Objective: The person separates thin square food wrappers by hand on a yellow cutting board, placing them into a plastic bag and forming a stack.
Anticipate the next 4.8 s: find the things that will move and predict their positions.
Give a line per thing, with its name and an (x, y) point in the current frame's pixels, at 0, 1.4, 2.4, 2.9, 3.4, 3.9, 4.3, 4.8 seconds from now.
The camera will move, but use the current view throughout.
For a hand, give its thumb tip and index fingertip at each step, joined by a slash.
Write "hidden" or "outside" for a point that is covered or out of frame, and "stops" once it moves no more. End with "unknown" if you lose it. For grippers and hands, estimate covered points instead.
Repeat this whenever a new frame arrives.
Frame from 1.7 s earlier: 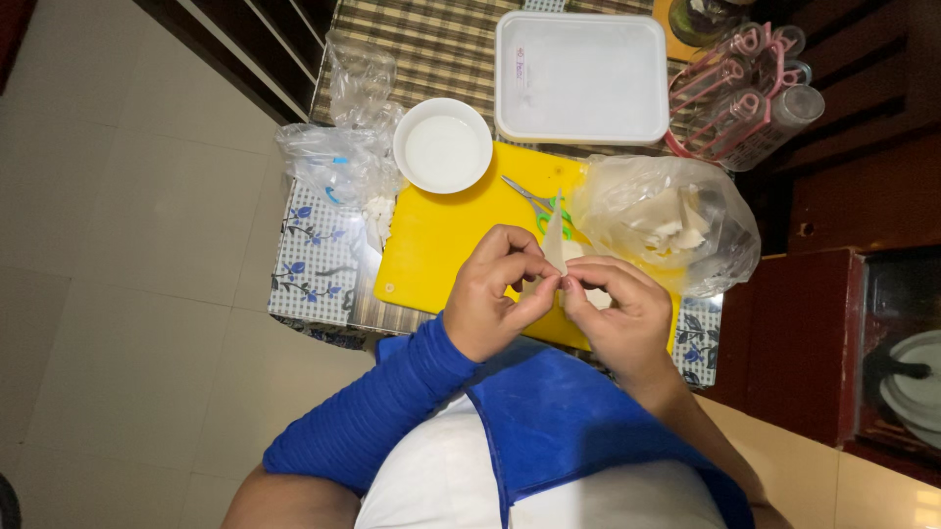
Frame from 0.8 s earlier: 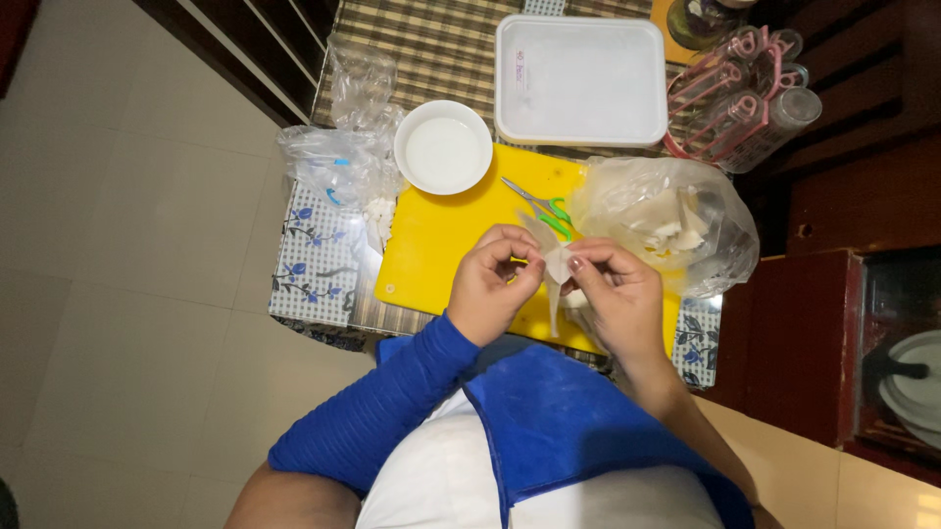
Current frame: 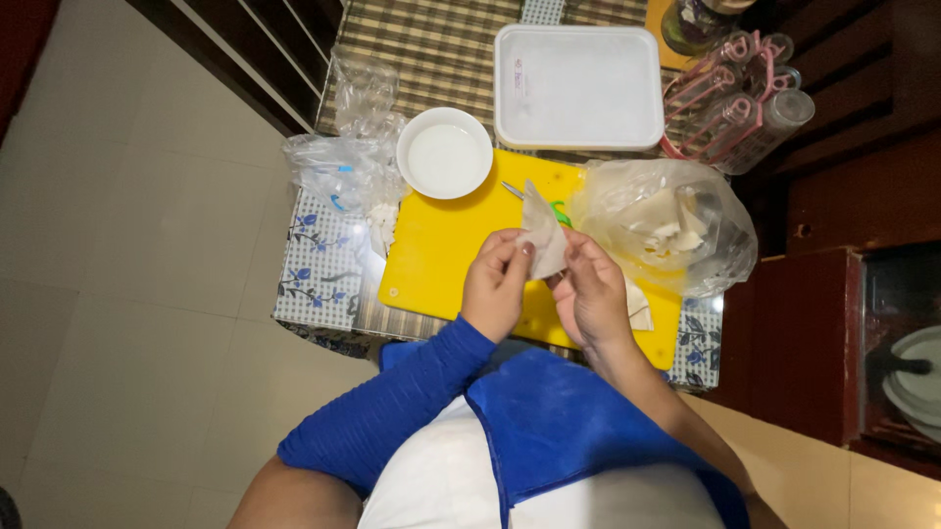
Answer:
thin pale food wrapper: (541, 235) (538, 280) (485, 293) (480, 272) (480, 272) hidden hidden hidden
thin pale food wrapper: (545, 242) (553, 272) (594, 293) (533, 326) (488, 299) (483, 283) stops
left hand: (527, 248)/(539, 247) (515, 251)/(515, 251) (498, 272)/(500, 251) (542, 333)/(546, 317) (476, 289)/(473, 288) (454, 288)/(440, 262) (444, 285)/(431, 259) (496, 289)/(491, 272)
right hand: (575, 251)/(561, 235) (568, 246)/(570, 245) (598, 292)/(594, 282) (553, 306)/(558, 267) (510, 290)/(510, 286) (549, 298)/(552, 285) (587, 310)/(599, 283) (596, 275)/(595, 272)

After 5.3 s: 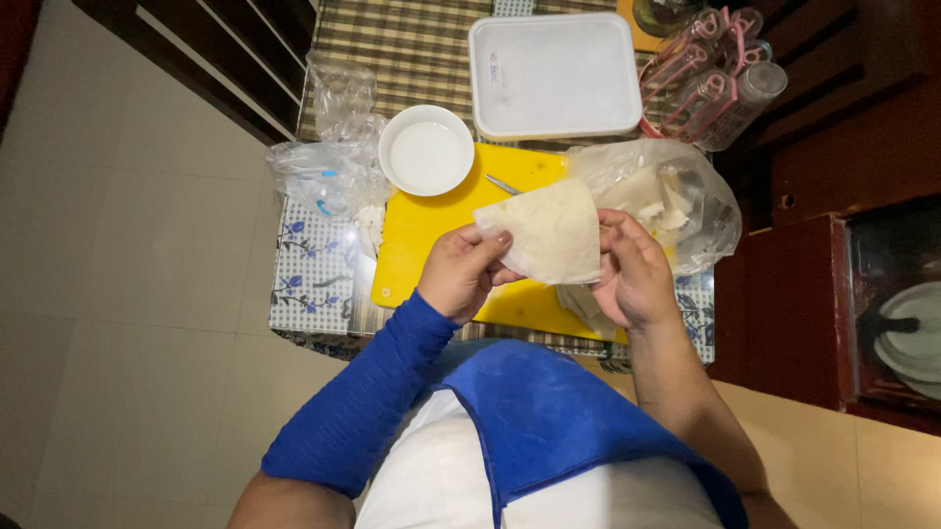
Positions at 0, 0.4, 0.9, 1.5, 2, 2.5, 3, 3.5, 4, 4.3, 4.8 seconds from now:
thin pale food wrapper: (547, 232) (543, 232) (521, 273) (551, 240) (528, 243) (543, 230) (586, 234) (463, 264) (476, 274) (469, 293) (469, 293)
thin pale food wrapper: (544, 232) (541, 233) (520, 279) (541, 244) (526, 247) (510, 245) (380, 239) (376, 233) (412, 255) (466, 254) (450, 247)
thin pale food wrapper: (544, 232) (541, 233) (520, 279) (541, 244) (526, 247) (510, 245) (380, 239) (376, 233) (412, 255) (466, 254) (450, 247)
left hand: (502, 237)/(519, 230) (506, 245)/(521, 229) (517, 254)/(515, 232) (518, 250)/(514, 227) (523, 247)/(523, 242) (481, 244)/(480, 243) (357, 237)/(355, 233) (347, 235)/(348, 233) (386, 242)/(389, 237) (426, 249)/(433, 245) (383, 227)/(454, 210)
right hand: (614, 232)/(593, 217) (586, 251)/(595, 212) (562, 270)/(557, 243) (586, 229)/(579, 226) (538, 267)/(542, 229) (583, 218)/(566, 214) (623, 226)/(619, 218) (505, 268)/(505, 267) (515, 276)/(520, 263) (513, 254)/(495, 242) (504, 254)/(488, 231)

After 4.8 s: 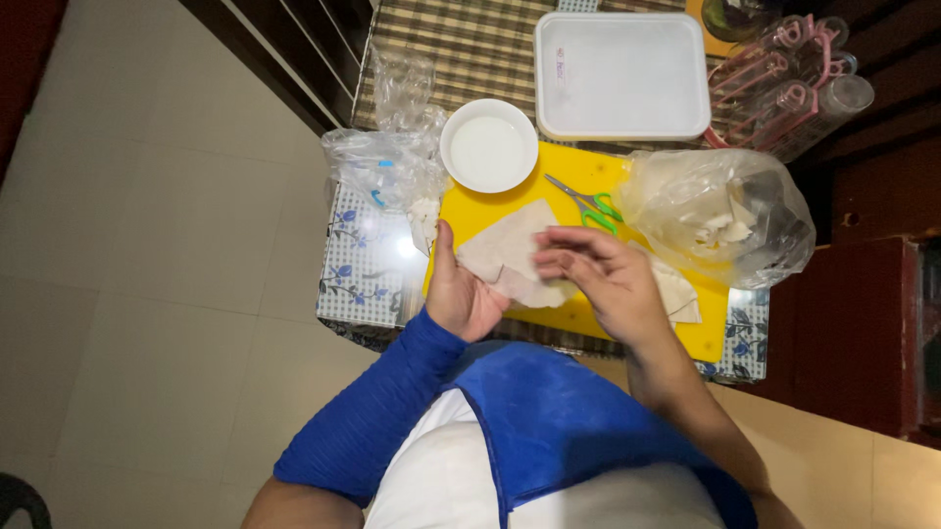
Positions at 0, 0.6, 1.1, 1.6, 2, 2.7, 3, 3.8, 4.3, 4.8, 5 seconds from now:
thin pale food wrapper: (507, 247) (544, 248) (546, 256) (525, 276) (526, 285) (542, 262) (537, 289) (553, 261) (544, 273) stops
thin pale food wrapper: (507, 247) (546, 248) (548, 256) (525, 276) (526, 285) (542, 262) (538, 286) (552, 262) (546, 270) (556, 269) (559, 266)
left hand: (442, 222)/(513, 209) (529, 265)/(540, 251) (533, 275)/(533, 259) (519, 260)/(522, 254) (523, 261)/(526, 255) (531, 267)/(531, 252) (522, 259)/(533, 246) (546, 277)/(541, 246) (534, 260)/(536, 252) stops
right hand: (568, 258)/(551, 233) (549, 274)/(551, 261) (557, 258)/(558, 255) (554, 265)/(582, 226) (546, 257)/(545, 250) (552, 259)/(557, 244) (542, 269)/(553, 243) (560, 256)/(567, 250) (560, 262)/(567, 254) (577, 259)/(592, 233) (582, 261)/(582, 227)

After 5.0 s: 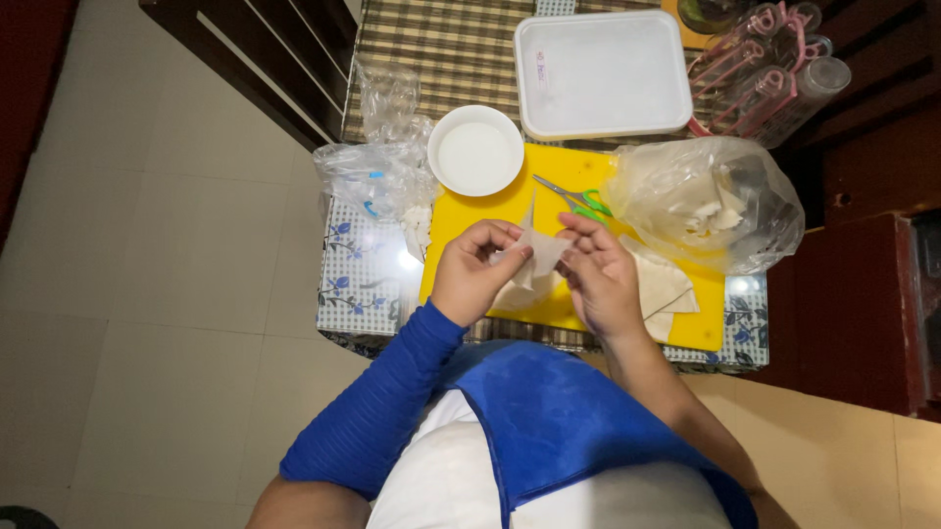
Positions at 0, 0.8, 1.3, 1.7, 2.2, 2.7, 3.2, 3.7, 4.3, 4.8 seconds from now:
thin pale food wrapper: (526, 263) (524, 275) (520, 273) (467, 259) (530, 269) (541, 298) hidden hidden hidden hidden
thin pale food wrapper: (544, 259) (540, 272) (556, 266) (622, 254) (622, 261) (517, 270) (501, 268) (525, 279) (705, 208) (716, 200)
left hand: (526, 252)/(518, 252) (528, 262)/(524, 257) (515, 249)/(512, 247) (449, 246)/(446, 245) (506, 253)/(500, 254) (470, 257)/(460, 259) (467, 278)/(460, 271) (449, 267)/(450, 272) stops
right hand: (566, 252)/(564, 219) (554, 259)/(557, 243) (562, 244)/(563, 242) (628, 229)/(630, 231) (627, 253)/(629, 250) (530, 272)/(530, 270) (521, 274)/(533, 246) (538, 275)/(536, 247) (721, 209)/(724, 180) (650, 204)/(674, 186)

